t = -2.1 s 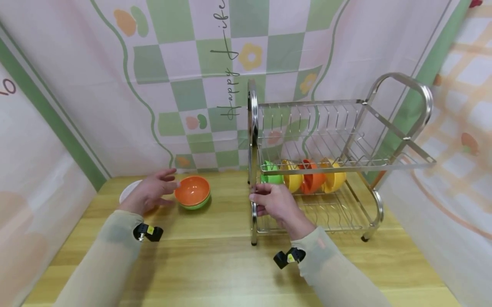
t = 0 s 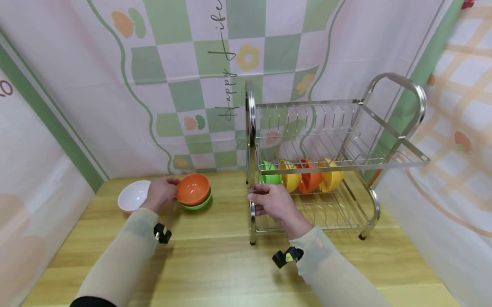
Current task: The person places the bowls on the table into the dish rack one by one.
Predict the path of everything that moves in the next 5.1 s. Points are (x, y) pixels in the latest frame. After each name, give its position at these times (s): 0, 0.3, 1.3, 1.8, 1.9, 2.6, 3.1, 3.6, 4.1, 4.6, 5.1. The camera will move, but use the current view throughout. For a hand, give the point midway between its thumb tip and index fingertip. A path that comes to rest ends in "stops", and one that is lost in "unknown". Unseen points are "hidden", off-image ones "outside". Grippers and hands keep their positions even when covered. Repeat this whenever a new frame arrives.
orange bowl: (193, 189) (194, 187) (197, 185) (198, 189) (199, 192) (211, 208) (218, 208) (223, 210) (231, 212) (239, 211) (252, 210)
left hand: (188, 187) (189, 185) (191, 182) (193, 185) (194, 187) (205, 197) (211, 198) (216, 199) (224, 200) (231, 199) (227, 182)
right hand: (258, 193) (258, 192) (258, 192) (258, 192) (258, 192) (258, 192) (268, 190) (264, 198) (260, 199) (266, 197) (279, 196)

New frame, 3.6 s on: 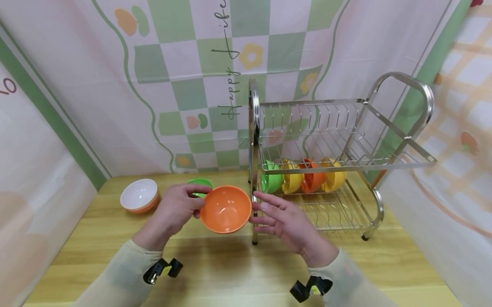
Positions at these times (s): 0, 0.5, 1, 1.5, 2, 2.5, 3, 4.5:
orange bowl: (226, 210) (233, 212) (241, 210) (254, 210) (289, 200) (307, 195) (313, 193) (289, 202)
left hand: (218, 199) (227, 200) (233, 199) (229, 181) (241, 188) (254, 191) (263, 193) (265, 194)
right hand: (267, 198) (263, 198) (269, 196) (282, 196) (317, 188) (336, 183) (341, 183) (299, 187)

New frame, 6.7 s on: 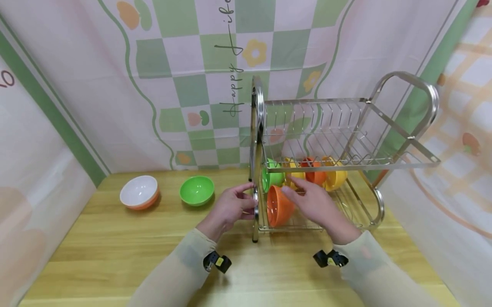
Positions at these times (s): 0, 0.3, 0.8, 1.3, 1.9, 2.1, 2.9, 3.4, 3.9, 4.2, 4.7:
left hand: (266, 192) (267, 193) (266, 192) (232, 179) (190, 171) (187, 173) (188, 180) (191, 185) (194, 187) stops
right hand: (295, 181) (316, 171) (319, 172) (298, 177) (270, 189) (267, 191) (265, 187) stops

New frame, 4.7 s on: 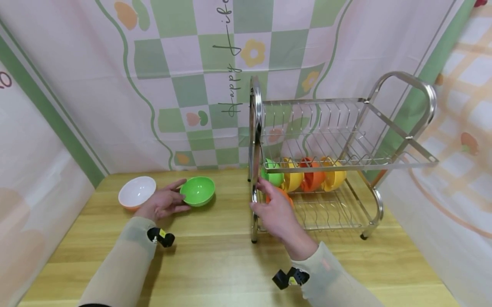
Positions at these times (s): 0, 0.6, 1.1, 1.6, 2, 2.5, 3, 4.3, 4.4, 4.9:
green bowl: (198, 191) (200, 190) (205, 193) (218, 200) (219, 201) (225, 205) (234, 212) (250, 212) (253, 210) (277, 203)
left hand: (195, 188) (197, 187) (202, 190) (213, 194) (215, 195) (220, 200) (229, 204) (241, 202) (241, 199) (234, 185)
right hand: (263, 188) (264, 188) (263, 187) (263, 187) (267, 185) (275, 194) (269, 208) (280, 204) (283, 202) (307, 197)

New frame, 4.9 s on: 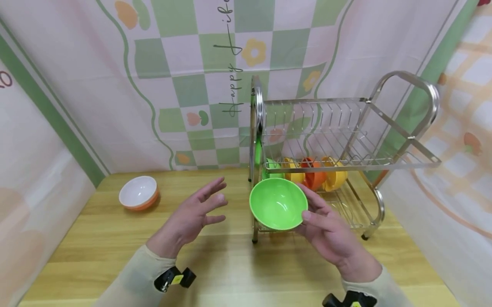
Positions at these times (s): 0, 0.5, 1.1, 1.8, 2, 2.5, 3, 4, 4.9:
green bowl: (278, 204) (306, 193) (321, 187) (327, 185) (327, 185) (323, 188) (320, 195) (308, 202) (302, 205)
left hand: (235, 186) (247, 188) (261, 192) (266, 192) stops
right hand: (308, 198) (336, 190) (352, 185) (357, 184) (358, 184) (352, 183) (339, 190) (319, 196) (311, 199)

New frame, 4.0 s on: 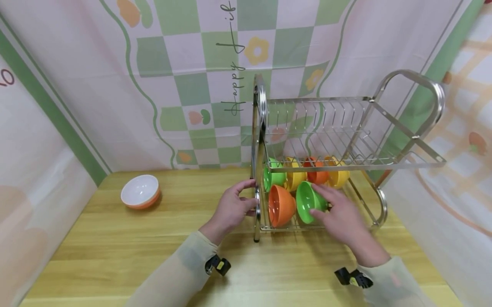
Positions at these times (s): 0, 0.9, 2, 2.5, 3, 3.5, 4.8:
left hand: (269, 191) (268, 190) (268, 190) (269, 190) (268, 190) (267, 189) (205, 176)
right hand: (321, 196) (313, 199) (320, 190) (324, 184) (315, 180) (290, 179) (266, 183)

